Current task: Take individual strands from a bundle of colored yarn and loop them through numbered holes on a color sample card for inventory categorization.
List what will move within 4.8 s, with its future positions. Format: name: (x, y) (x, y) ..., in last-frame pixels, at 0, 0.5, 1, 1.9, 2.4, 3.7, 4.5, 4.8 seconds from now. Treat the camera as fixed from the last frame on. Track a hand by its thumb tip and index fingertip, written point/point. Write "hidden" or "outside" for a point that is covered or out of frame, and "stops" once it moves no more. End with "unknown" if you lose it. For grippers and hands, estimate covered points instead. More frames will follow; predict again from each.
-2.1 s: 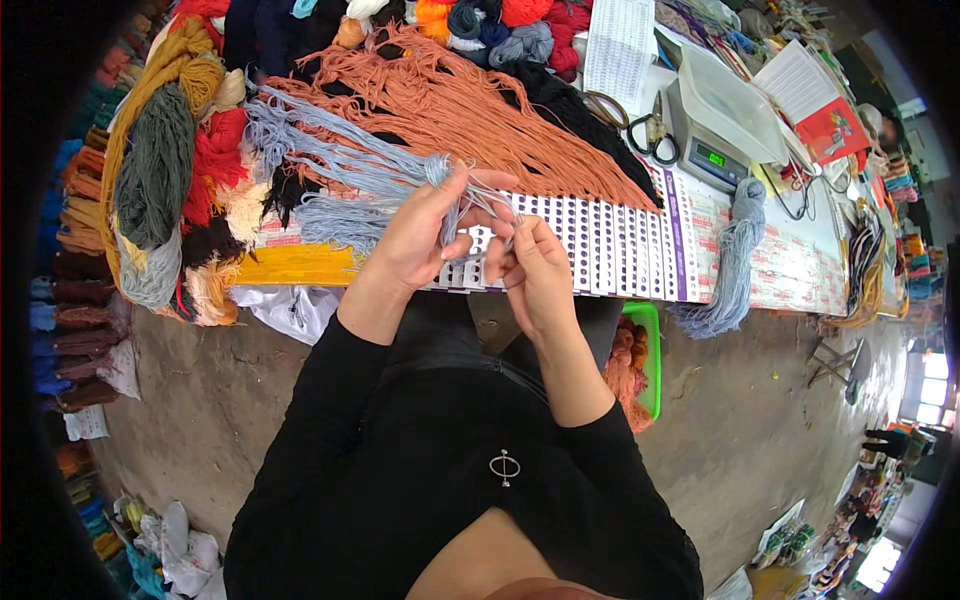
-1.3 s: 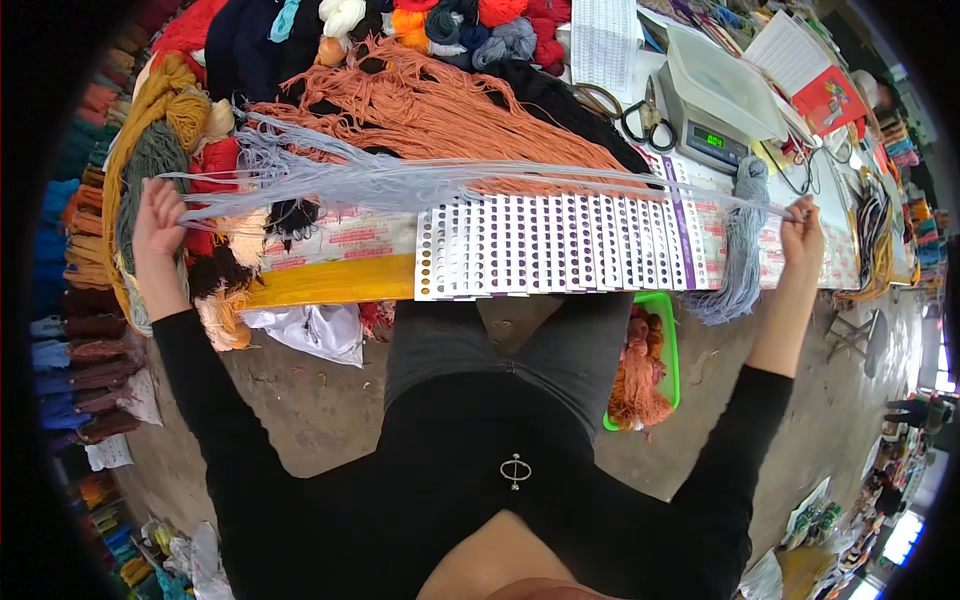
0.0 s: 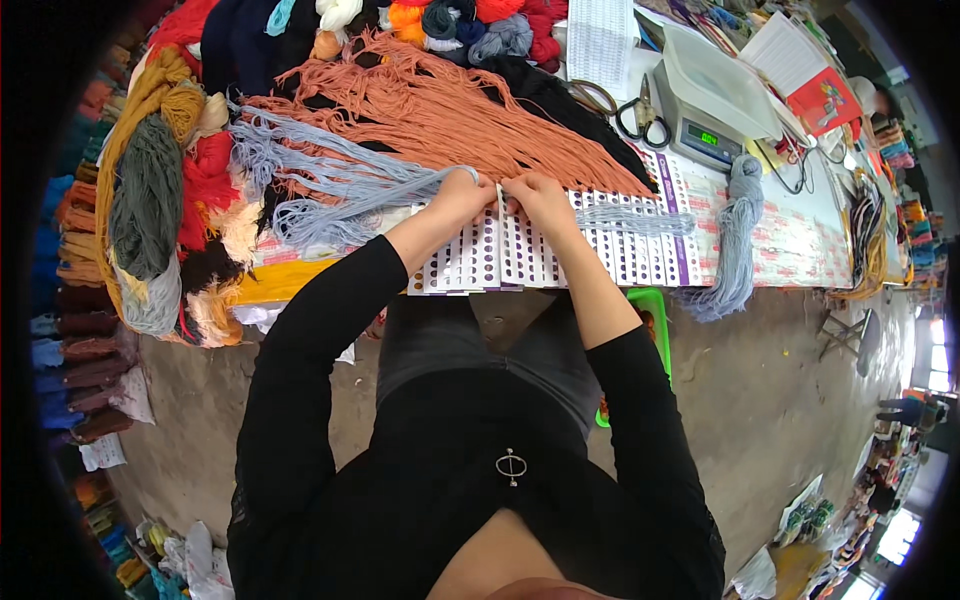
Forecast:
light blue yarn strands: (474, 180) (450, 175) (462, 181) (459, 224) (467, 207) (473, 235) (454, 218) (442, 216)
left hand: (495, 193)/(500, 199) (476, 176)/(477, 190) (463, 177)/(464, 183) (469, 173)/(508, 191) (459, 156)/(512, 172) (476, 180)/(534, 199) (436, 161)/(493, 172) (430, 155)/(495, 165)
right hand: (506, 191)/(510, 194) (508, 195)/(518, 192) (494, 205)/(509, 192) (466, 214)/(467, 211) (509, 205)/(497, 213) (495, 225)/(490, 231) (530, 224)/(519, 239) (492, 248)/(491, 259)

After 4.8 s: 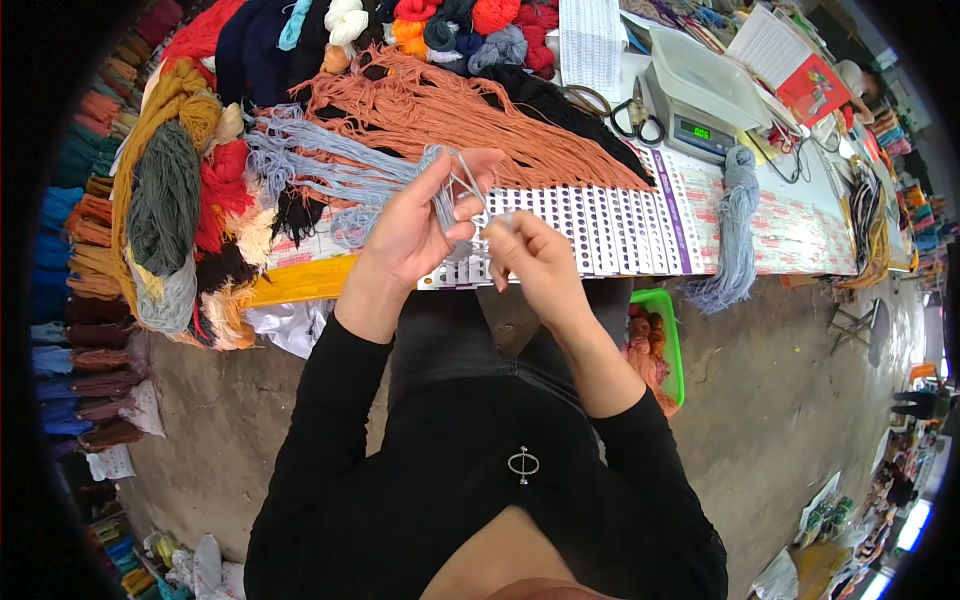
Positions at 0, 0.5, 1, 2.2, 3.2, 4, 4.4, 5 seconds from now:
light blue yarn strands: (449, 202) (428, 177) (226, 188) (462, 181) (397, 173) (493, 214) (492, 201) (473, 200)
left hand: (437, 147)/(496, 155) (190, 161)/(203, 159) (98, 161)/(107, 142) (485, 181)/(486, 192) (357, 136)/(367, 136) (488, 164)/(532, 179) (473, 156)/(519, 171) (459, 151)/(508, 161)
right hand: (496, 231)/(496, 243) (795, 165)/(788, 151) (855, 172)/(851, 165) (520, 195)/(529, 193) (508, 205)/(526, 193) (509, 201)/(504, 206) (535, 198)/(525, 207) (547, 207)/(534, 223)

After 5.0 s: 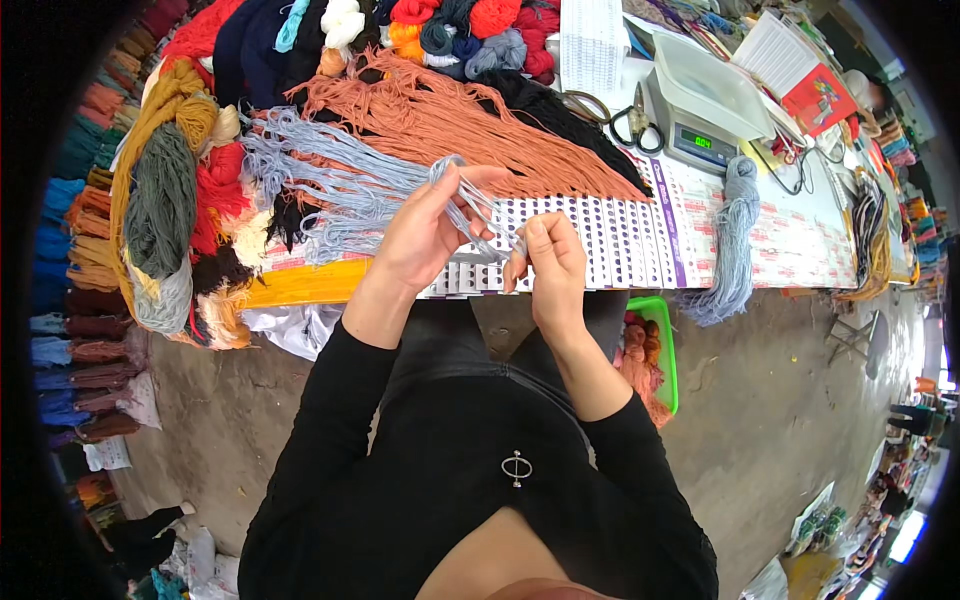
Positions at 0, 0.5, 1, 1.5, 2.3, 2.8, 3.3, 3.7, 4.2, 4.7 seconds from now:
light blue yarn strands: (462, 213) (457, 218) (456, 223) (455, 223) (446, 217) (435, 202) (271, 159) (285, 170) (487, 232) (494, 196)
left hand: (448, 164)/(499, 174) (445, 166)/(495, 176) (447, 165)/(497, 172) (448, 165)/(503, 171) (445, 163)/(500, 173) (222, 155)/(226, 170) (99, 174)/(114, 154) (316, 113)/(339, 107) (514, 199)/(519, 214) (493, 195)/(492, 207)
right hand: (536, 222)/(524, 238) (539, 225)/(527, 235) (517, 235)/(509, 248) (530, 231)/(517, 245) (507, 248)/(502, 256) (778, 199)/(767, 182) (867, 254)/(870, 253) (696, 152)/(701, 143) (535, 200)/(534, 204) (528, 206)/(537, 203)

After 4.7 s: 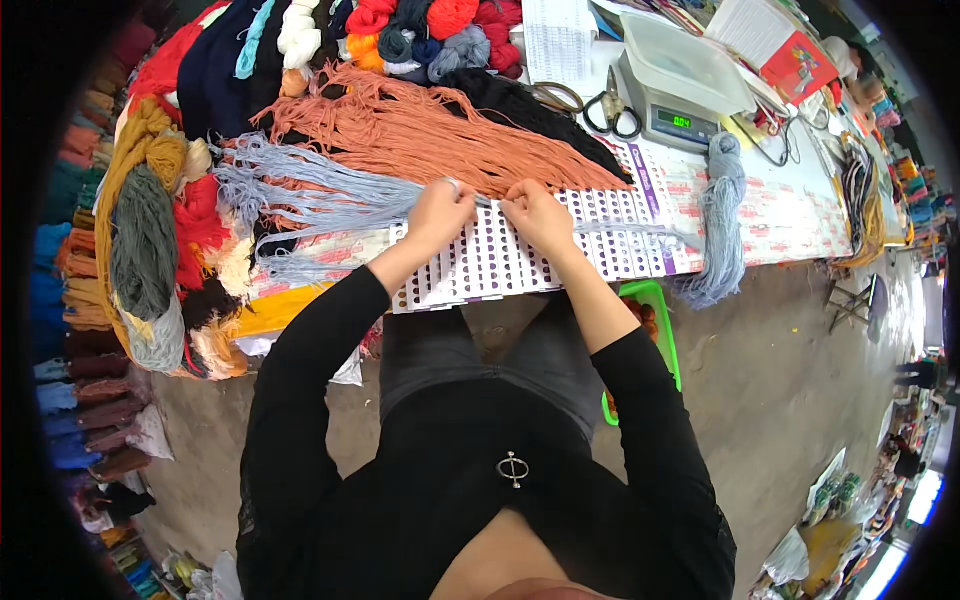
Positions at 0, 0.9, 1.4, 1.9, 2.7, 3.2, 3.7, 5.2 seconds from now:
light blue yarn strands: (473, 198) (443, 187) (321, 215) (472, 224) (444, 219) (440, 223) (444, 226) (442, 209)
left hand: (471, 198)/(471, 209) (433, 177)/(435, 184) (310, 147)/(329, 148) (455, 181)/(503, 193) (430, 180)/(475, 185) (424, 182)/(469, 188) (431, 181)/(476, 185) (84, 216)/(92, 208)
right hand: (508, 205)/(517, 201) (494, 213)/(508, 201) (499, 212)/(511, 201) (490, 223)/(486, 227) (515, 234)/(507, 251) (513, 236)/(503, 254) (496, 247)/(486, 261) (863, 182)/(857, 175)

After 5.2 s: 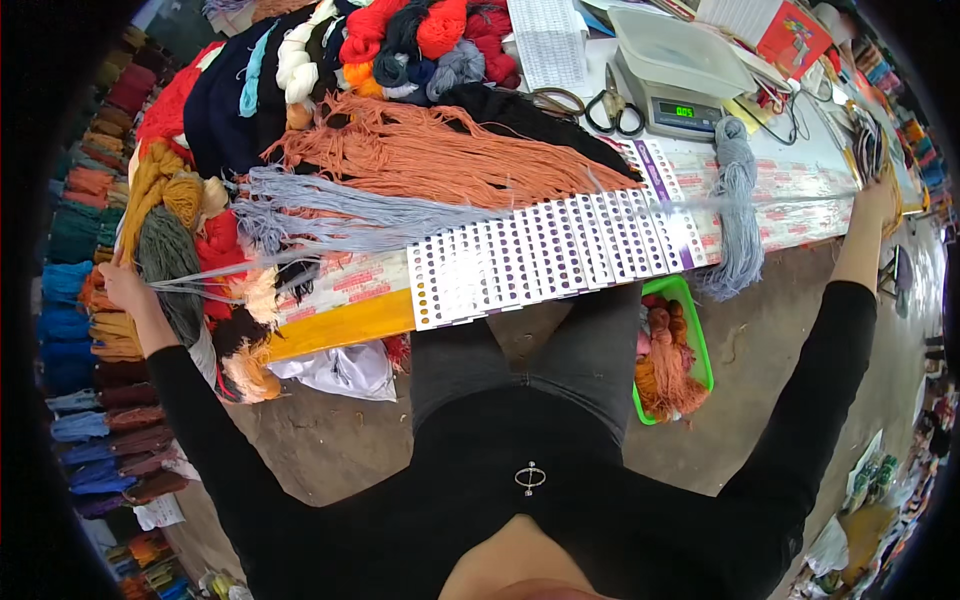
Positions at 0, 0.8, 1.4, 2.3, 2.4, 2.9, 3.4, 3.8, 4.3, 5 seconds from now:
light blue yarn strands: (450, 228) (517, 228) (498, 207) (463, 201) (431, 201) (368, 200) (248, 306) (419, 210) (447, 208) (429, 196)
left hand: (111, 250)/(119, 243) (516, 213)/(523, 221) (504, 205)/(508, 215) (422, 178)/(432, 187) (360, 174)/(375, 178) (259, 170)/(260, 172) (146, 204)/(153, 192) (460, 201)/(451, 204) (469, 210)/(465, 202) (446, 199)/(443, 198)
right hand: (873, 154)/(867, 148) (539, 205)/(542, 215) (533, 212)/(541, 211) (535, 211)/(535, 218) (536, 211)/(537, 216) (528, 212)/(532, 216) (522, 218)/(531, 214) (526, 226)/(533, 224) (515, 223)/(526, 223) (526, 224)/(534, 212)

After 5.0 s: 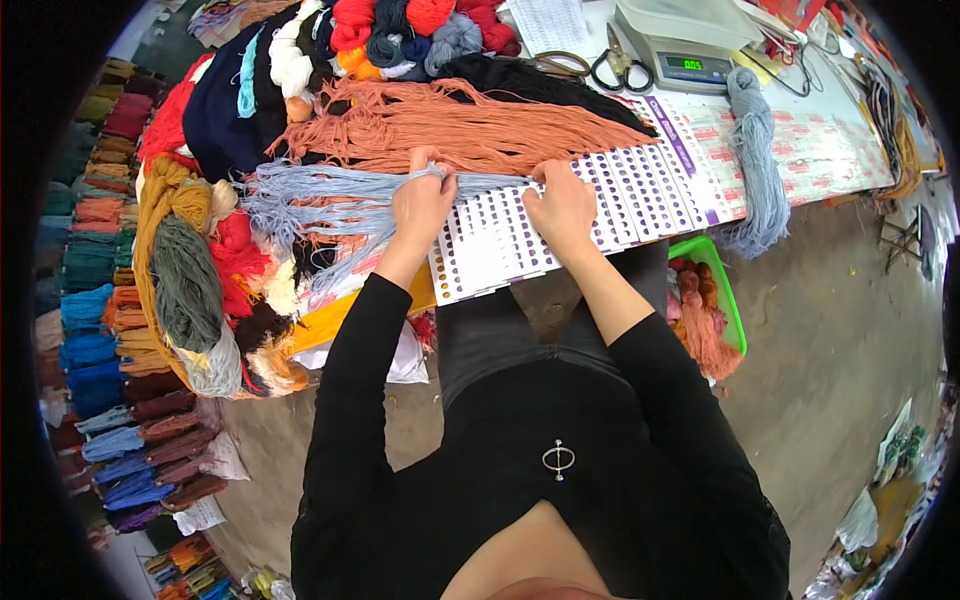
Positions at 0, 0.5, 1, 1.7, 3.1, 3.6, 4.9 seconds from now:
light blue yarn strands: (432, 174) (469, 206) (489, 199) (480, 202) (782, 135) (838, 314) (741, 327)
light blue yarn skein: (758, 159) (758, 159) (758, 159) (758, 159) (756, 166) (799, 225) (614, 312)
left hand: (450, 175)/(447, 175) (447, 163)/(494, 164) (450, 164)/(503, 165) (427, 165)/(485, 163) (299, 211)/(320, 197) (749, 280)/(789, 219) (564, 306)/(589, 253)
right hand: (536, 192)/(542, 178) (488, 203)/(490, 197) (513, 201)/(510, 213) (522, 201)/(516, 217) (764, 131)/(776, 132) (788, 271)/(826, 289) (650, 297)/(709, 313)

